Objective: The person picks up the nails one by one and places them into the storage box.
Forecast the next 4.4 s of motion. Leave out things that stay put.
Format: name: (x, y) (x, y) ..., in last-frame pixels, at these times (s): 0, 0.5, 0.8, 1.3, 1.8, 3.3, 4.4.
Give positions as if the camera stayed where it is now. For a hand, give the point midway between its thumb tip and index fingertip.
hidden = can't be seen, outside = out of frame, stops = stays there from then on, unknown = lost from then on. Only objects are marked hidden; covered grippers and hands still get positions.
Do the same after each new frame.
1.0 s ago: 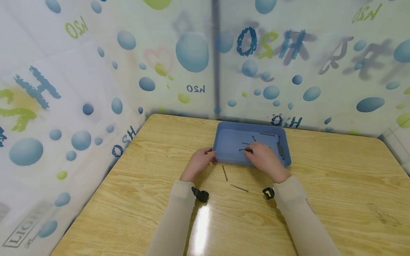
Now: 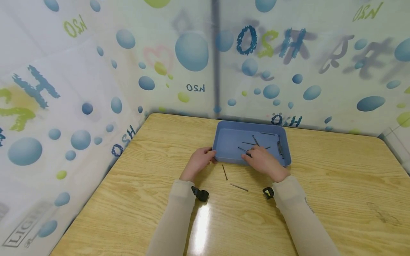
dark metal nail: (243, 149) (244, 149) (245, 149) (245, 150) hidden (253, 150) (253, 150)
right hand: (241, 158) (242, 160) (243, 159) (242, 152) (234, 154) (219, 177) (221, 177)

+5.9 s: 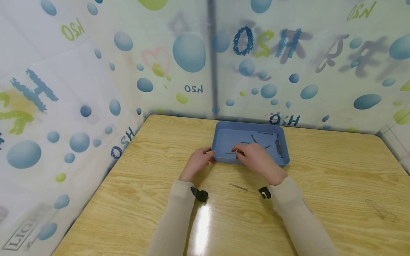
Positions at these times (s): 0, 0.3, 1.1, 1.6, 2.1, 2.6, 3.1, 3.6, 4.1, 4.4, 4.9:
dark metal nail: (232, 152) (242, 147) (253, 145) (250, 147) stops
right hand: (230, 154) (240, 149) (249, 146) (246, 150) (245, 151) (247, 152) (247, 150) (245, 149) (236, 152) (231, 163) (230, 174)

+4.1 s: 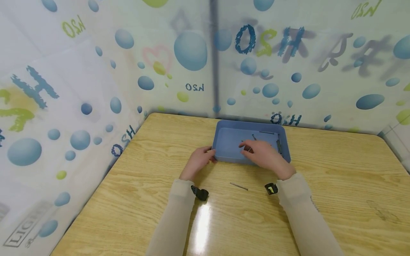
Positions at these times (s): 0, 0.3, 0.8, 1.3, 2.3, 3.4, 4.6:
dark metal nail: (239, 186) (239, 186) (239, 186) (239, 186) (234, 180) (227, 158) (260, 138)
right hand: (237, 151) (232, 162) (230, 173) (233, 182) (233, 181) (231, 166) (252, 140)

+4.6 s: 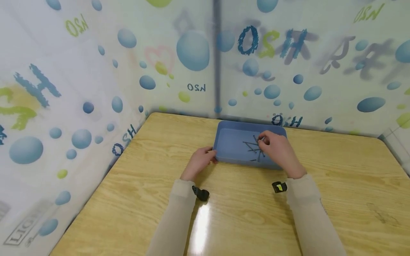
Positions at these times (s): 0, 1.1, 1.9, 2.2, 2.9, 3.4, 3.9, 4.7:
dark metal nail: (261, 139) (251, 151) (247, 149) (245, 149) (246, 148) (247, 148) hidden hidden
right hand: (254, 141) (249, 149) (245, 152) (244, 155) (244, 155) (243, 151) stops

